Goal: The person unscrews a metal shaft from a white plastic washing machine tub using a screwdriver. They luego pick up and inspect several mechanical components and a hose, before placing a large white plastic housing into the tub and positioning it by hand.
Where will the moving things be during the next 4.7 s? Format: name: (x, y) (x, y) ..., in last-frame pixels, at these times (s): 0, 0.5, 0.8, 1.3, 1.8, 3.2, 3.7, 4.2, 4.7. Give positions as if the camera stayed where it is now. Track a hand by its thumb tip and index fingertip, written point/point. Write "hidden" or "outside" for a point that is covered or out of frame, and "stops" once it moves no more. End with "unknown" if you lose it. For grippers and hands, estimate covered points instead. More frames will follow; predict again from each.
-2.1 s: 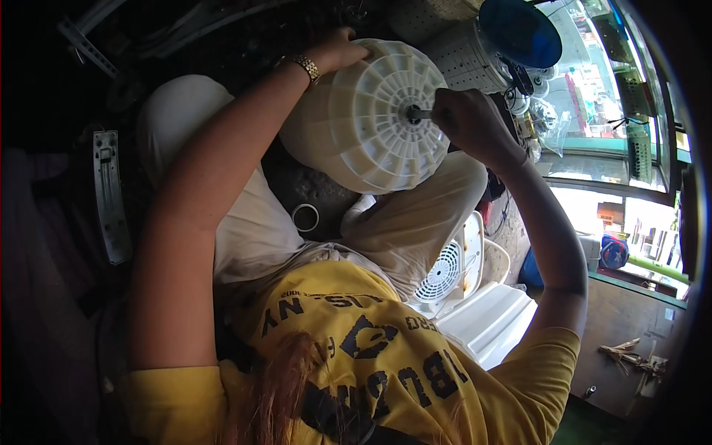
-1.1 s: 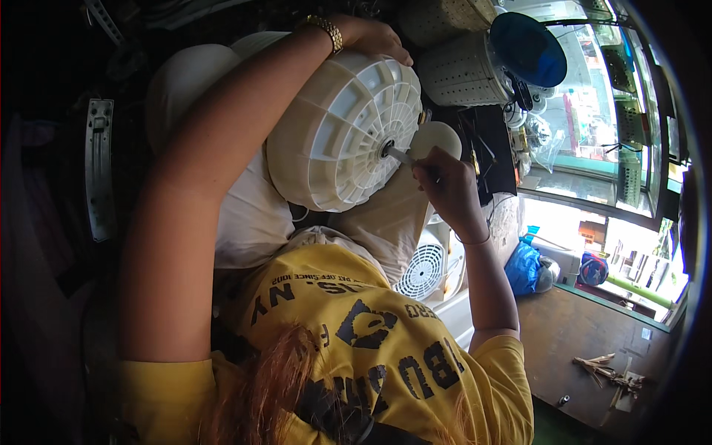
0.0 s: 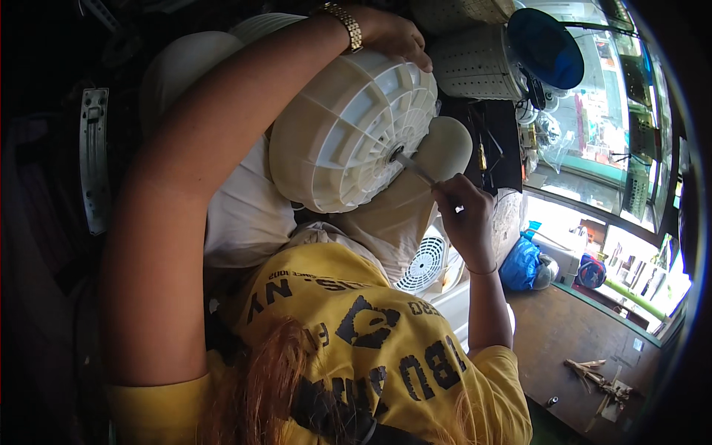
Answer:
left hand: (431, 71)/(414, 64) (431, 69)/(416, 63) (435, 72)/(434, 54) (436, 71)/(435, 48) (430, 70)/(429, 46) stops
right hand: (435, 183)/(442, 187) (421, 167)/(430, 170) (423, 167)/(430, 168) (437, 182)/(445, 185) (441, 184)/(447, 191) (427, 170)/(432, 172) (434, 180)/(439, 187) (420, 171)/(425, 176) (432, 178)/(438, 184)

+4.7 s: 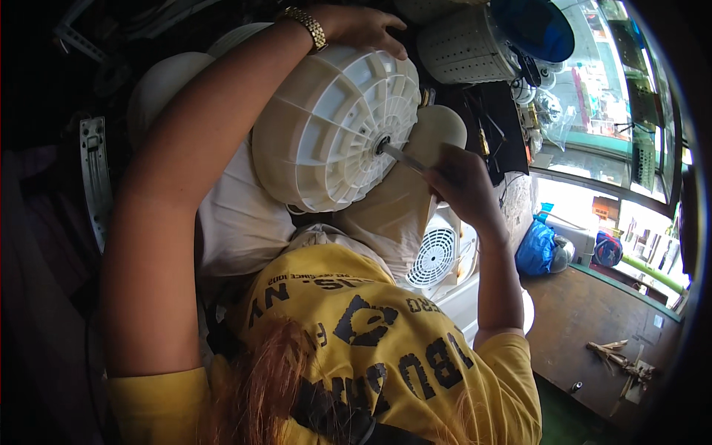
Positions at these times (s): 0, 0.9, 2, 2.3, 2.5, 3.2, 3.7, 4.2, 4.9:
left hand: (405, 60)/(398, 31) (401, 60)/(398, 29) (392, 53)/(392, 29) (392, 54)/(392, 29) (397, 57)/(395, 32) (395, 61)/(396, 37) (387, 60)/(389, 36) (393, 62)/(395, 37) (396, 61)/(397, 35)
right hand: (421, 168)/(427, 174) (407, 162)/(415, 166) (430, 154)/(416, 164) (427, 166)/(424, 190) (413, 162)/(421, 190) (405, 161)/(416, 191) (411, 164)/(425, 193) (408, 160)/(422, 191) (410, 159)/(418, 187)

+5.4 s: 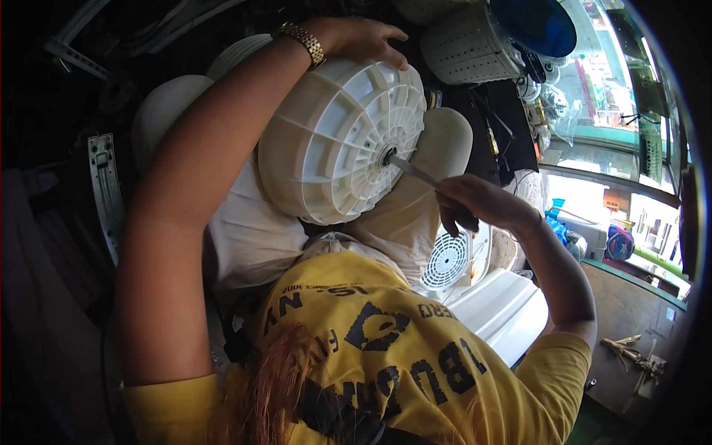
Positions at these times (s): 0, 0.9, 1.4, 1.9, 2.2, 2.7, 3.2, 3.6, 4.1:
small piece of sandpaper: hidden hidden hidden (449, 164) (430, 171) (427, 158) (434, 177) stops
left hand: (405, 69)/(402, 40) (400, 69)/(399, 38) (398, 66)/(398, 37) (392, 66)/(389, 36) (389, 63)/(387, 36) (392, 64)/(391, 38) (394, 65)/(391, 39) (396, 66)/(392, 40) (400, 66)/(394, 39)
right hand: (436, 181)/(446, 207) (425, 169)/(434, 197) (472, 177)/(465, 199) (459, 161)/(437, 152) (449, 165)/(434, 154) (447, 160)/(442, 152) (441, 177)/(438, 169) (440, 173)/(435, 167) (434, 182)/(436, 176)

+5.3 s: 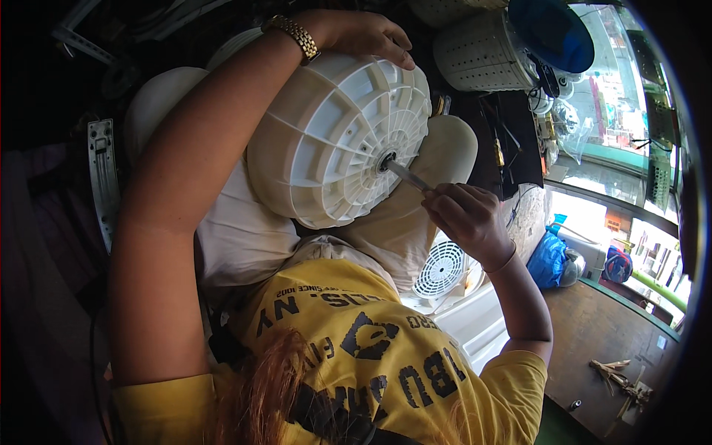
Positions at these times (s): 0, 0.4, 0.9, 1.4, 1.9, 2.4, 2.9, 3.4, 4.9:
left hand: (411, 69)/(404, 46) (409, 72)/(402, 54) (411, 71)/(403, 54) (410, 73)/(402, 58) (401, 74)/(396, 62) (398, 69)/(399, 57) (394, 71)/(396, 55) (399, 70)/(397, 56) (399, 74)/(400, 62)
right hand: (434, 207)/(437, 201) (422, 205)/(427, 197) (424, 194)/(427, 194) (420, 190)/(425, 192) (430, 204)/(436, 205) (427, 198)/(431, 200) (431, 203)/(437, 206) (436, 203)/(446, 205) (417, 187)/(417, 215)

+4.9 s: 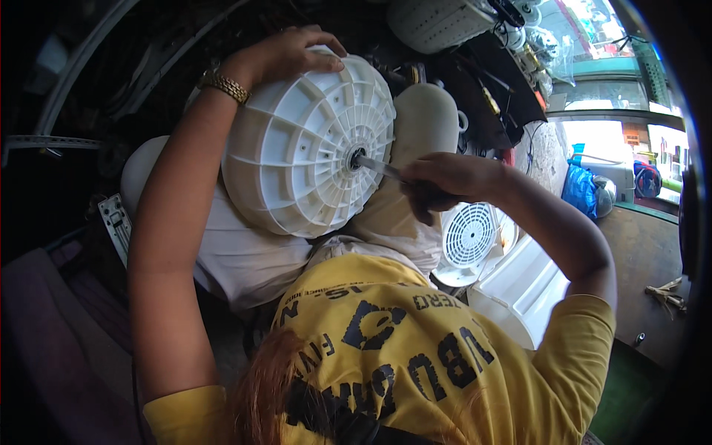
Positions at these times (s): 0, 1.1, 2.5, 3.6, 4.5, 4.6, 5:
right hand: (397, 166)/(406, 192) (396, 161)/(410, 191) (414, 174)/(423, 185) (408, 173)/(426, 181) (406, 177)/(429, 193) (404, 175)/(428, 192) (451, 179)/(448, 200)

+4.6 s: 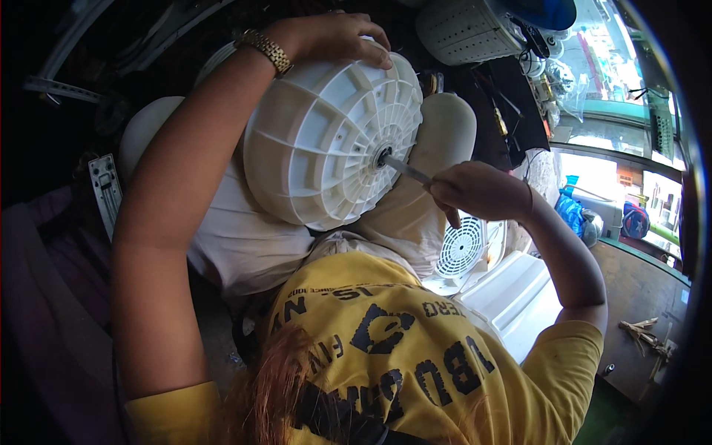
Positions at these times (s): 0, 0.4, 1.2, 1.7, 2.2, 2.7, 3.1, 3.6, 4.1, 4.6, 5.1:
small piece of sandpaper: hidden hidden (442, 183) (419, 176) (408, 169) hidden hidden hidden hidden hidden hidden
right hand: (428, 182)/(446, 202) (471, 193)/(464, 213) (449, 184)/(446, 174) (421, 166)/(417, 163) (411, 159)/(413, 159) (408, 174)/(407, 165) (407, 172)/(405, 166) (415, 181)/(410, 176) (399, 173)/(392, 164) (411, 178)/(405, 172) (412, 181)/(415, 179)

